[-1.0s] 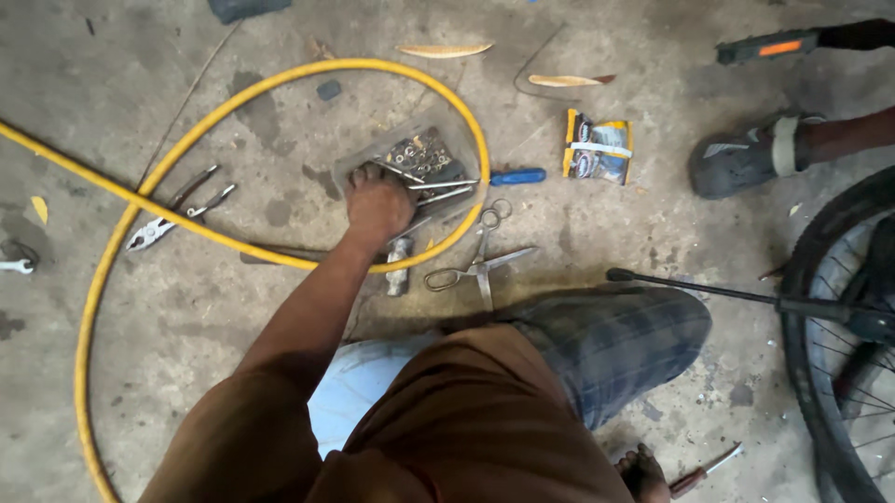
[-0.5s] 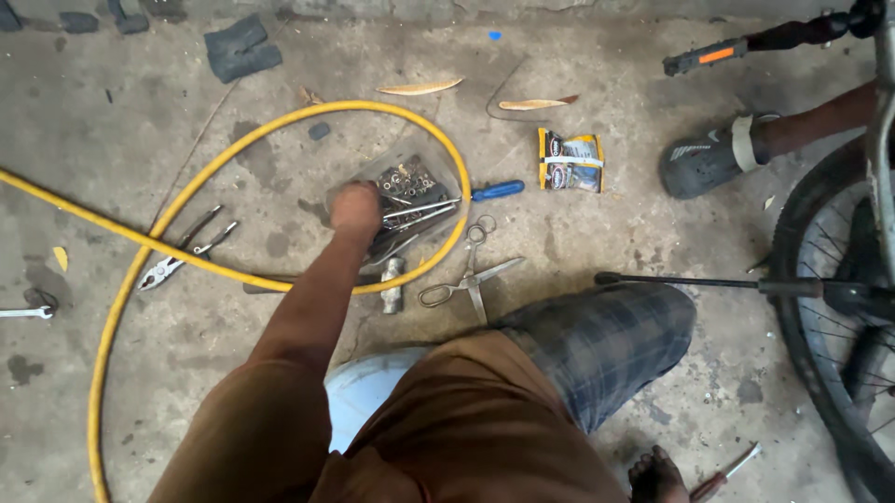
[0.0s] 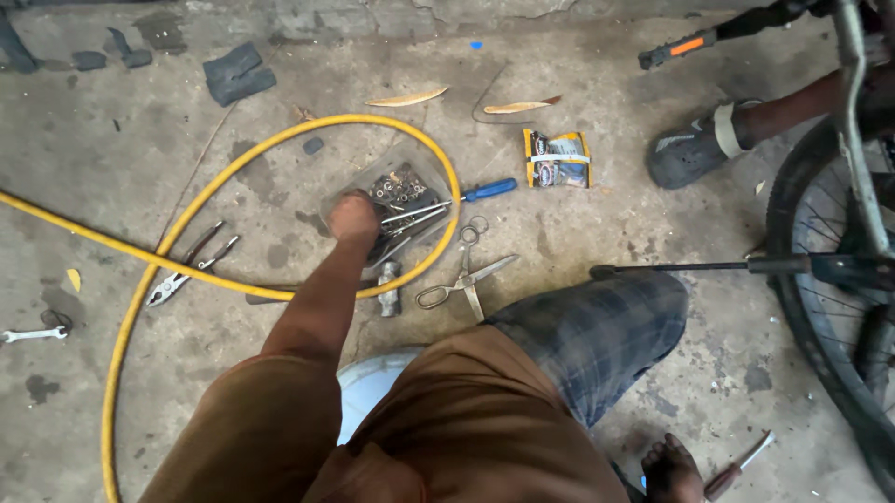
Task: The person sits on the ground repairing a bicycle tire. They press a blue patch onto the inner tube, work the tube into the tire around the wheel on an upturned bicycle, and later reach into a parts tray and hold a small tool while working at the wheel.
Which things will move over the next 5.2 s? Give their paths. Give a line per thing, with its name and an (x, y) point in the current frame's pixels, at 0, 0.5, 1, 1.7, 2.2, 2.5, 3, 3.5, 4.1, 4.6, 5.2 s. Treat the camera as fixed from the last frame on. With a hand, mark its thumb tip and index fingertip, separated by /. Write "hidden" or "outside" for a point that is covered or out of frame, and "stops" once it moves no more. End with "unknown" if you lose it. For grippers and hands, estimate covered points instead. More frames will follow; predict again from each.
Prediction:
left hand: (370, 203)/(363, 202) (449, 160)/(439, 152) outside outside outside outside outside outside outside outside outside
right hand: (669, 427)/(662, 412) (668, 441)/(667, 437) outside outside/(720, 498) stops

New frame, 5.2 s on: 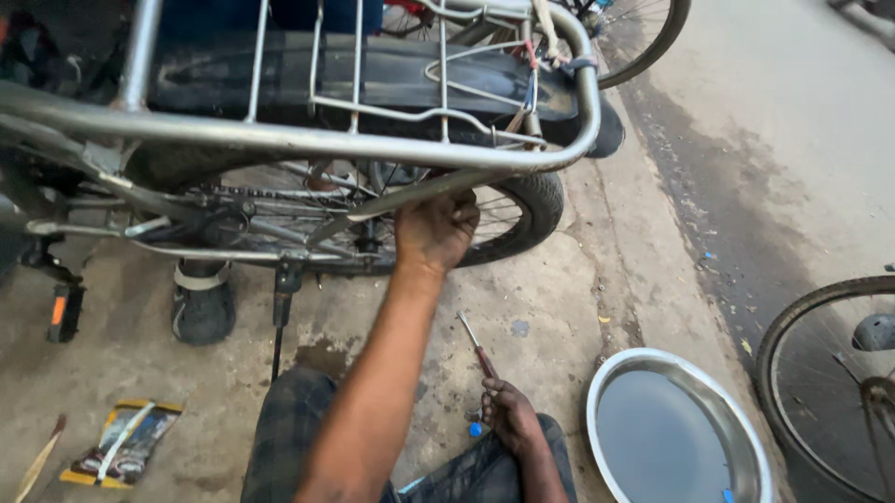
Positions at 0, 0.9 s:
left hand: (427, 175)/(447, 170) (449, 177)/(459, 174)

